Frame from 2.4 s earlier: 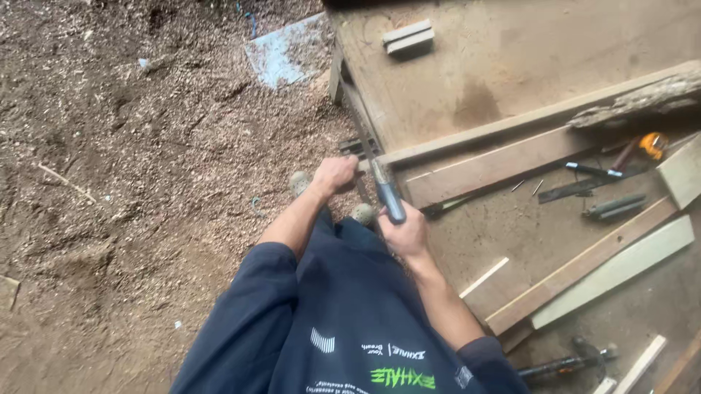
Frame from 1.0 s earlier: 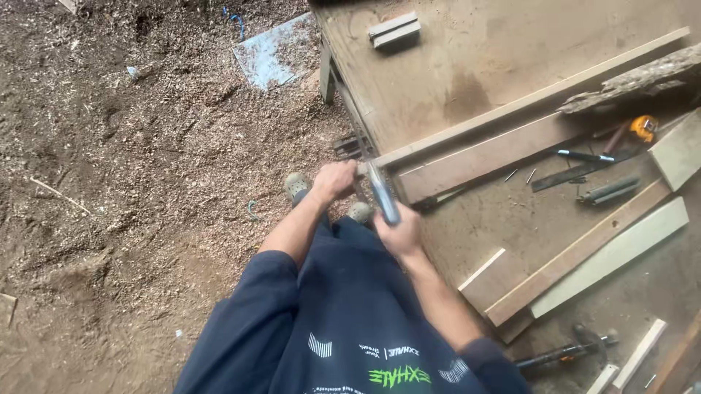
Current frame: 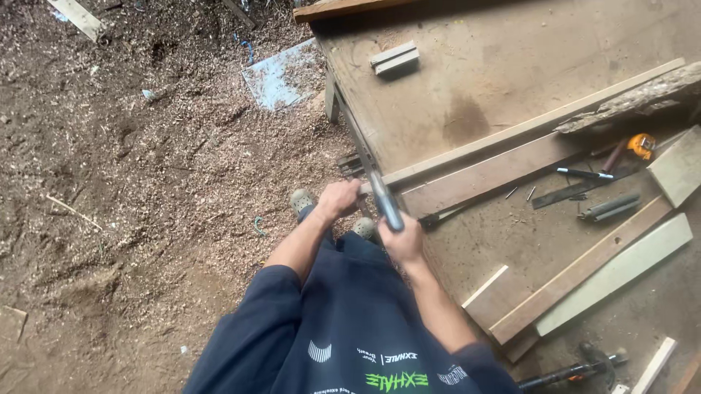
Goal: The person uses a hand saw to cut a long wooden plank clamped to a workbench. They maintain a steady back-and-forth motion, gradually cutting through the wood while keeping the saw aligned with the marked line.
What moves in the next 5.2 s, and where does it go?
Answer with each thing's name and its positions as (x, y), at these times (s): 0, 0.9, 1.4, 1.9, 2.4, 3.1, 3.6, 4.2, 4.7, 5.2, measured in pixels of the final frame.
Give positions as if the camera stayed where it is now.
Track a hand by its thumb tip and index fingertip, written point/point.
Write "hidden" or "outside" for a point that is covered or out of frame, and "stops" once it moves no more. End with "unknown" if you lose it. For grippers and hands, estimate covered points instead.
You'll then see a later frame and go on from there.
hand saw with dark handle: (370, 166) (386, 205) (385, 205) (382, 200) (381, 199) (378, 181) (385, 197) (383, 200) (378, 187) (383, 186)
right hand: (384, 222)/(385, 221) (403, 266)/(403, 262) (406, 265)/(406, 262) (403, 257)/(401, 253) (394, 262)/(394, 256) (388, 241)/(391, 239) (409, 260)/(407, 258) (403, 263)/(402, 258) (394, 251)/(396, 249) (398, 249)/(398, 246)

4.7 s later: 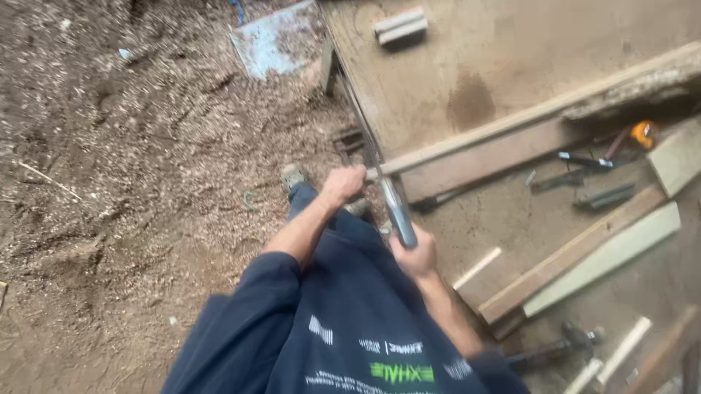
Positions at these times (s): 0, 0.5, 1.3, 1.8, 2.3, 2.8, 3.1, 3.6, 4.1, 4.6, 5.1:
hand saw with dark handle: (380, 170) (385, 168) (375, 161) (380, 196) (440, 175) (456, 173) (462, 158) (469, 159) (465, 162) (469, 162) (455, 155)
long thin pale wooden plank: (530, 112) (535, 115) (527, 110) (577, 114) (577, 114) (577, 114) (577, 114) (577, 114) (577, 114) (577, 114) (566, 118)
short pale wooden block: hidden hidden hidden (331, 169) (376, 129) (434, 64) (438, 71) (444, 59) (442, 59) (424, 46) (424, 46)
left hand: (363, 177)/(358, 179) (364, 179)/(362, 180) (363, 182)/(352, 176) (338, 174)/(334, 158) (366, 139)/(368, 129) (419, 78)/(414, 42) (410, 90)/(403, 50) (418, 84)/(418, 53) (417, 77)/(412, 73) (416, 101)/(416, 84) (404, 181)/(392, 182)
right hand: (394, 235)/(396, 233) (398, 234)/(398, 231) (390, 221)/(393, 221) (408, 250)/(406, 247) (445, 258)/(447, 252) (448, 246)/(451, 239) (448, 236)/(451, 229) (451, 236)/(452, 232) (449, 240)/(451, 235) (453, 240)/(452, 235) (447, 238)/(448, 235)

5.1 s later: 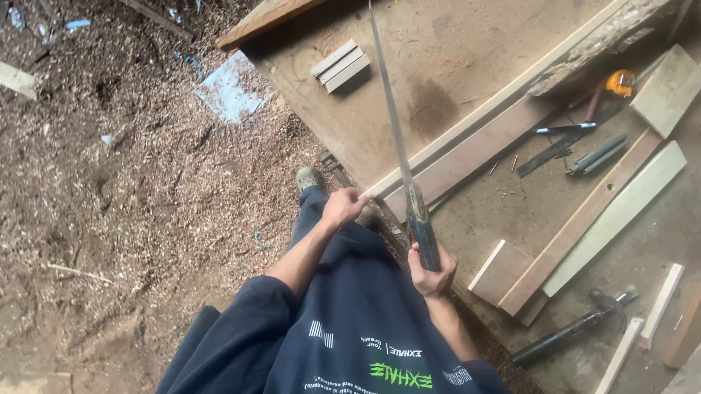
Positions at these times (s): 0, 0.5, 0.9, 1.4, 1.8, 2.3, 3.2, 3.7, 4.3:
hand saw with dark handle: (403, 164) (349, 195) (350, 209) (350, 206) (349, 206) (344, 204) (353, 220) (342, 203) (350, 212)
long thin pale wooden plank: (504, 96) (453, 106) (441, 119) (441, 114) (441, 106) (442, 107) (431, 91) (439, 97) (441, 92)
left hand: (371, 195)/(363, 197) (320, 192)/(313, 195) (299, 197)/(296, 199) (322, 195)/(314, 193) (322, 186)/(315, 189) (323, 187)/(315, 188) (315, 176)/(310, 178) (319, 177)/(314, 179) (328, 182)/(319, 182)
right hand: (416, 248)/(417, 244) (390, 266)/(388, 262) (383, 269)/(383, 263) (384, 267)/(385, 261) (382, 269)/(381, 263) (376, 265)/(376, 260) (382, 279)/(382, 276) (377, 260)/(377, 260) (385, 271)/(383, 268)

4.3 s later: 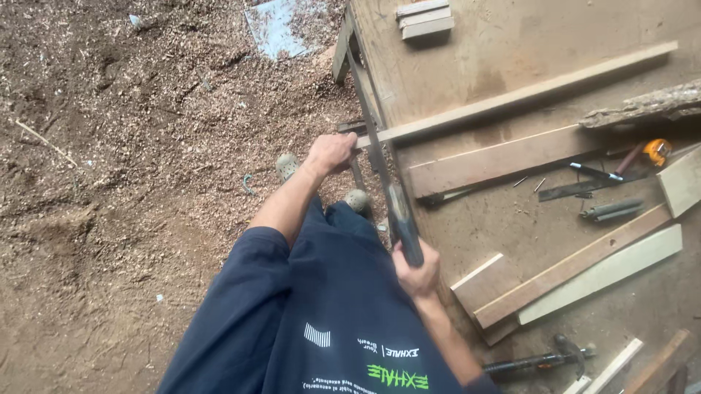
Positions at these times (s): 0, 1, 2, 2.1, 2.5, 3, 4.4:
hand saw with dark handle: (384, 177) (391, 191) (378, 156) (379, 158) (392, 190) (379, 149) (397, 190)
long thin pale wooden plank: (509, 97) (511, 107) (513, 96) (509, 99) (507, 97) (508, 114) (513, 111)
left hand: (357, 147)/(347, 144) (351, 152)/(349, 149) (354, 159)/(352, 154) (352, 159)/(351, 153) (354, 150)/(347, 146) (352, 156)/(350, 150) (355, 162)/(354, 156)
right hand: (398, 246)/(397, 243) (401, 261)/(401, 257) (386, 217)/(385, 215) (392, 228)/(391, 227) (408, 265)/(407, 262) (392, 217)/(390, 216) (413, 267)/(410, 265)

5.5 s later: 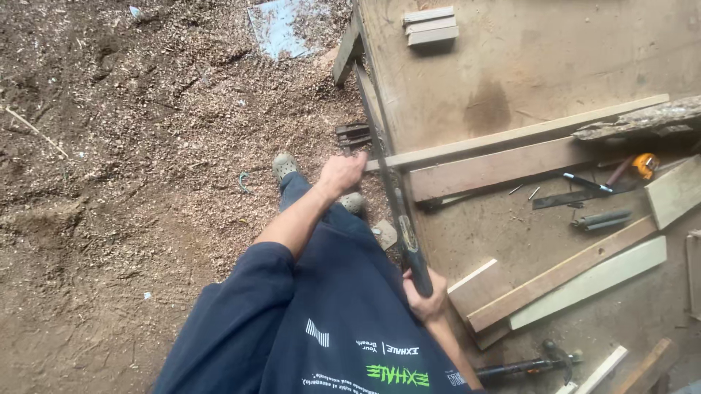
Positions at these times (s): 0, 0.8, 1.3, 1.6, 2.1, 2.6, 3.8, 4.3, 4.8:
hand saw with dark handle: (395, 199) (381, 159) (399, 203) (383, 157) (383, 162) (381, 167) (388, 152) (379, 153) (383, 168)
long thin pale wooden plank: (510, 135) (503, 123) (505, 125) (511, 114) (510, 132) (512, 132) (517, 118) (509, 125) (510, 126)
right hand: (408, 280)/(407, 277) (391, 222)/(389, 225) (415, 275)/(413, 275) (390, 229)/(390, 231) (384, 226)/(383, 223) (383, 230)/(383, 228) (396, 223)/(394, 225) (385, 213)/(384, 213) (393, 233)/(391, 232)

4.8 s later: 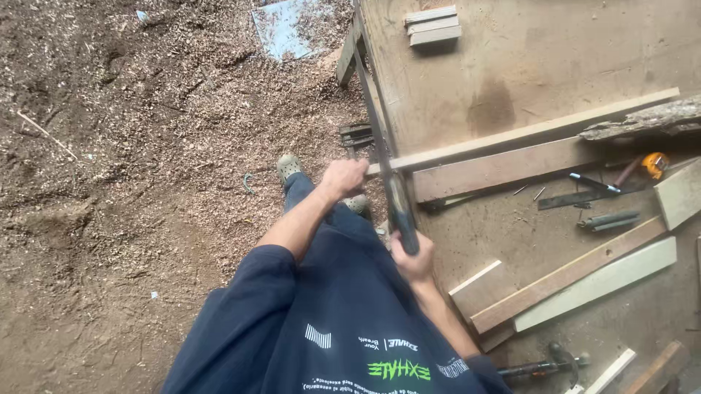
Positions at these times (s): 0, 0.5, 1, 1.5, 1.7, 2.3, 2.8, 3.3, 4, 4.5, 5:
hand saw with dark handle: (388, 173) (395, 198) (398, 210) (400, 213) (388, 173) (388, 176) (396, 185) (399, 202) (392, 182) stops
right hand: (396, 238)/(394, 237) (401, 265)/(400, 264) (405, 283)/(404, 281) (410, 297)/(409, 295) (392, 240)/(391, 238) (391, 237)/(391, 236) (403, 249)/(402, 256) (404, 269)/(402, 266) (400, 253)/(400, 250) stops

